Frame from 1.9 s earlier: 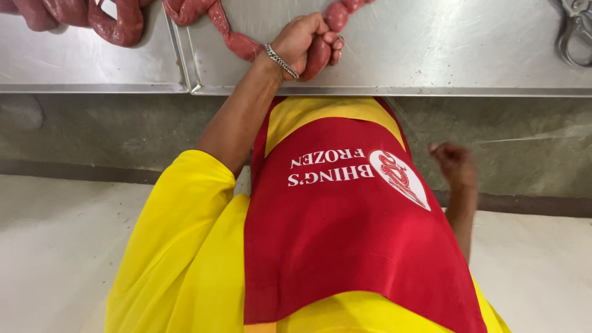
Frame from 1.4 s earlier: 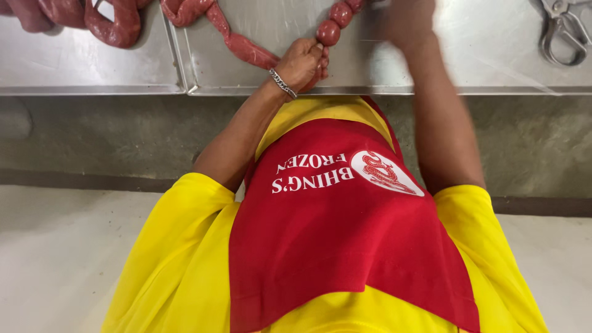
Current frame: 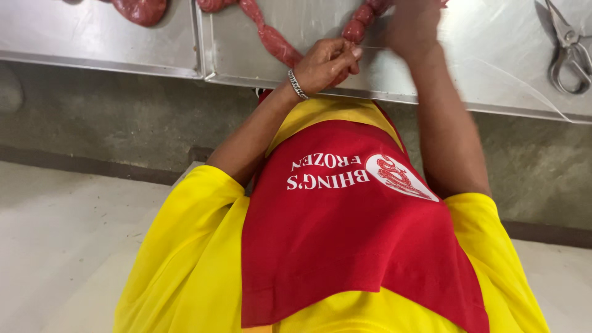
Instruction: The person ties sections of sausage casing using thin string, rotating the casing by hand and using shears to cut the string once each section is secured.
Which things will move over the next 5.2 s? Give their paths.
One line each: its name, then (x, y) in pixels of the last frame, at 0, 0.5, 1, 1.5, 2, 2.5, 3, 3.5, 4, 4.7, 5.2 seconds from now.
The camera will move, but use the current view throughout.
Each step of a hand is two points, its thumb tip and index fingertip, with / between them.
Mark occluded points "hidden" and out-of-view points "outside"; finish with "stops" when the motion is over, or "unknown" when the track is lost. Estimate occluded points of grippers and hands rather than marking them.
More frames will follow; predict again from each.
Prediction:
chain of tied sausage links: (374, 7) outside outside outside outside outside (395, 8) (386, 23) (372, 20) (457, 14) (447, 22)
long untied sausage casing: (266, 34) (265, 39) (266, 33) (265, 36) (277, 39) (253, 20) (257, 30) (274, 46) (256, 50) (240, 41) (239, 38)
thin white string: (444, 54) (445, 97) (449, 160) (486, 58) (394, 96) (465, 159) (452, 158) (537, 137) (435, 91) (488, 80) (493, 176)
left hand: (357, 54)/(350, 66) (359, 25)/(371, 31) (347, 37)/(354, 46) (355, 58)/(356, 69) (367, 22)/(369, 47) (364, 45)/(362, 60) (372, 39)/(367, 47) (329, 82)/(316, 68) (331, 79)/(314, 67) (370, 59)/(362, 69) (364, 56)/(357, 76)
right hand: (395, 20)/(395, 7) (412, 105)/(414, 100) (472, 188)/(467, 183) (509, 50)/(531, 18) (391, 103)/(392, 104) (500, 161)/(495, 156) (454, 167)/(454, 174) (588, 169)/(590, 154) (463, 87)/(494, 54) (401, 46)/(397, 31) (532, 193)/(523, 187)

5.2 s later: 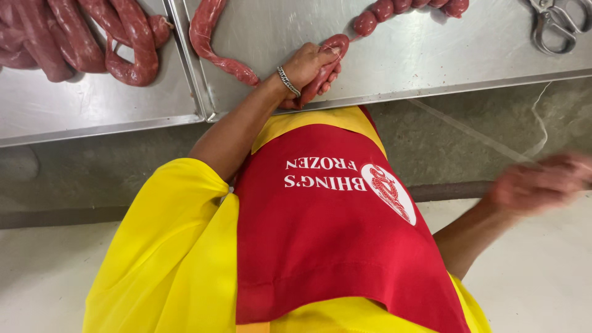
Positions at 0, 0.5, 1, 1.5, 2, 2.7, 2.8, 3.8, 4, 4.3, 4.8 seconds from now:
chain of tied sausage links: (411, 3) outside outside outside outside outside outside outside outside outside outside
long untied sausage casing: (215, 59) (206, 50) (218, 50) (221, 48) (219, 38) (225, 52) (228, 52) (236, 37) (239, 33) (243, 35) (242, 42)
thin white string: (490, 143) (453, 152) (415, 86) (465, 120) (436, 131) (371, 81) (472, 97) (455, 56) (436, 13) (510, 64) (461, 124)
left hand: (337, 52)/(335, 72) (313, 27)/(334, 45) (321, 45)/(325, 59) (326, 39)/(325, 60) (308, 28)/(324, 36) (313, 31)/(308, 57) (315, 34)/(310, 58) (310, 47)/(304, 45) (315, 39)/(314, 46) (319, 43)/(324, 46) (325, 44)/(324, 62)
right hand: (533, 153)/(522, 149) (420, 160)/(418, 163) (345, 55)/(334, 32) (502, 132)/(497, 134) (447, 141)/(447, 145) (388, 97)/(391, 77) (517, 117)/(510, 116) (446, 43)/(483, 2) outside (343, 39)/(326, 24) (493, 137)/(488, 134)

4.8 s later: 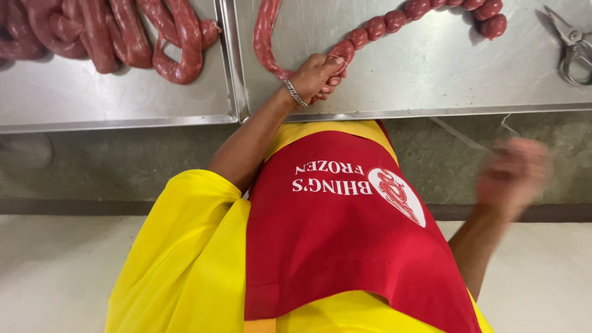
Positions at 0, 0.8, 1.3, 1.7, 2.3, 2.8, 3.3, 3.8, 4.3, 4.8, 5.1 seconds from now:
chain of tied sausage links: (424, 6) (401, 13) (375, 21) (368, 22) (370, 26) (374, 30) (369, 17) outside (388, 6) (380, 4) outside
long untied sausage casing: (263, 50) (286, 71) (243, 72) (219, 71) (234, 78) (239, 79) (229, 74) (235, 66) (241, 65) (226, 66) (242, 63)
thin white string: (472, 142) (420, 143) (434, 136) (428, 138) (441, 142) (442, 140) (439, 54) (470, 82) (519, 127) (472, 157) (467, 99)
left hand: (341, 57)/(339, 73) (279, 60)/(292, 26) (261, 97)/(252, 73) (277, 103)/(250, 107) (304, 112)/(290, 89) (309, 94)/(302, 86) (328, 64)/(321, 56) (321, 51)/(324, 64) (327, 54)/(327, 72) (300, 46)/(312, 57) (319, 67)/(321, 51)
right hand: (504, 156)/(499, 153) (432, 152)/(430, 157) (445, 144)/(444, 147) (441, 144)/(441, 146) (474, 139)/(472, 132) (477, 131)/(486, 119) (457, 50)/(490, 22) unknown

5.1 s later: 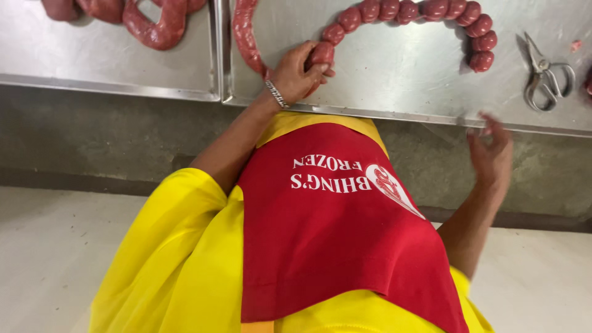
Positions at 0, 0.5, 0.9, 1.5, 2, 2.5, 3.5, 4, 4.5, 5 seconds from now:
chain of tied sausage links: (408, 11) (403, 14) (417, 16) (415, 21) (412, 15) (404, 14) (395, 8) (400, 18) (396, 22) (406, 27)
long untied sausage casing: (247, 46) (250, 51) (254, 46) (262, 28) (257, 33) (256, 32) (255, 37) (261, 41) (244, 30) (261, 15)
thin white string: (453, 120) (430, 121) (451, 150) (442, 167) (429, 111) (387, 145) (425, 111) (409, 141) (414, 174) (358, 99)
left hand: (327, 66)/(331, 49) (320, 47)/(319, 58) (322, 52)/(319, 69) (317, 60)/(318, 70) (311, 58)/(309, 68) (302, 51)/(295, 60) (305, 52)/(311, 67) (328, 53)/(331, 55) (315, 60)/(318, 59) (314, 58)/(318, 60)
right hand: (469, 134)/(482, 118) (328, 90)/(322, 70) (501, 170)/(495, 174) (471, 170)/(462, 169) (333, 81)/(320, 59) (431, 181)/(426, 177) (327, 75)/(328, 33) (445, 166)/(443, 153) (418, 191)/(418, 200) (528, 122)/(551, 108)

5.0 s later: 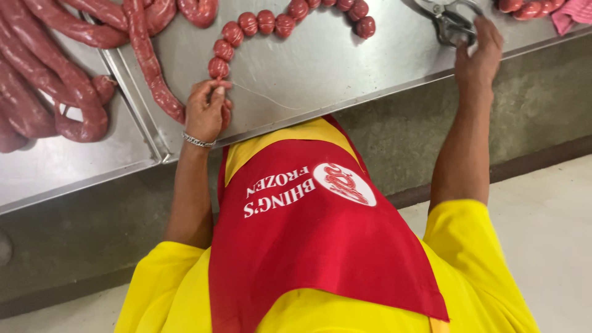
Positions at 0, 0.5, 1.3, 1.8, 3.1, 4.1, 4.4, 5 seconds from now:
metal shears with dark handles: (448, 16) (410, 42) (272, 102) (430, 31) (436, 17) stops
chain of tied sausage links: (285, 25) (279, 13) (276, 13) (276, 13) outside hidden hidden hidden
long untied sausage casing: (154, 76) (167, 83) (169, 85) (167, 86) (167, 52) (179, 20) (190, 26) (188, 31)
thin white string: (282, 105) (287, 98) (247, 108) (275, 100) (305, 93) (321, 121) (286, 111) (284, 90)
left hand: (222, 89)/(227, 88) (215, 90)/(224, 89) (218, 92)/(227, 93) (230, 97)/(237, 97) (259, 107)/(266, 108) (215, 72)/(217, 79) (251, 75)/(259, 80) (271, 91)/(267, 66)
right hand: (460, 51)/(473, 28) (393, 69)/(397, 64) (286, 122)/(291, 114) (426, 54)/(437, 51) outside (361, 133)/(359, 134) (303, 119)/(309, 123) (277, 78)/(291, 86)

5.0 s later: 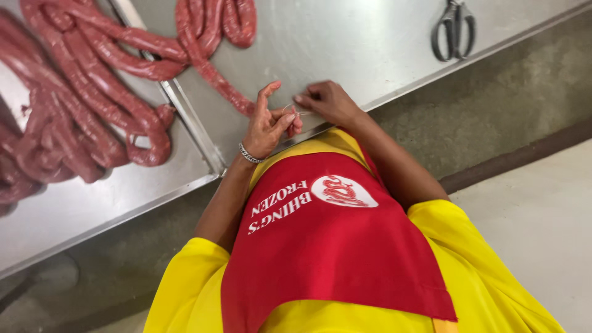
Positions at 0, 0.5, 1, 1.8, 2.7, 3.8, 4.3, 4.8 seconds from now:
long untied sausage casing: (213, 76) (218, 83) (211, 87) (224, 88) (209, 89) (237, 135) (272, 114) (307, 90)
thin white string: (303, 113) (308, 106) (344, 131) (286, 115) (374, 101) (356, 87) (366, 94) (374, 100)
left hand: (291, 116)/(285, 94) (277, 106)/(285, 108) (260, 104)/(264, 110) (288, 100)/(290, 88) (269, 92)/(275, 95) (286, 153)/(272, 136) (260, 133)/(249, 115) (301, 110)/(282, 105)
right hand: (296, 102)/(310, 107) (362, 103)/(355, 106) (383, 135)/(383, 133) (293, 133)/(288, 119) (371, 122)/(373, 124) (274, 144)/(266, 120) (325, 94)/(325, 91) (388, 30)/(379, 23)

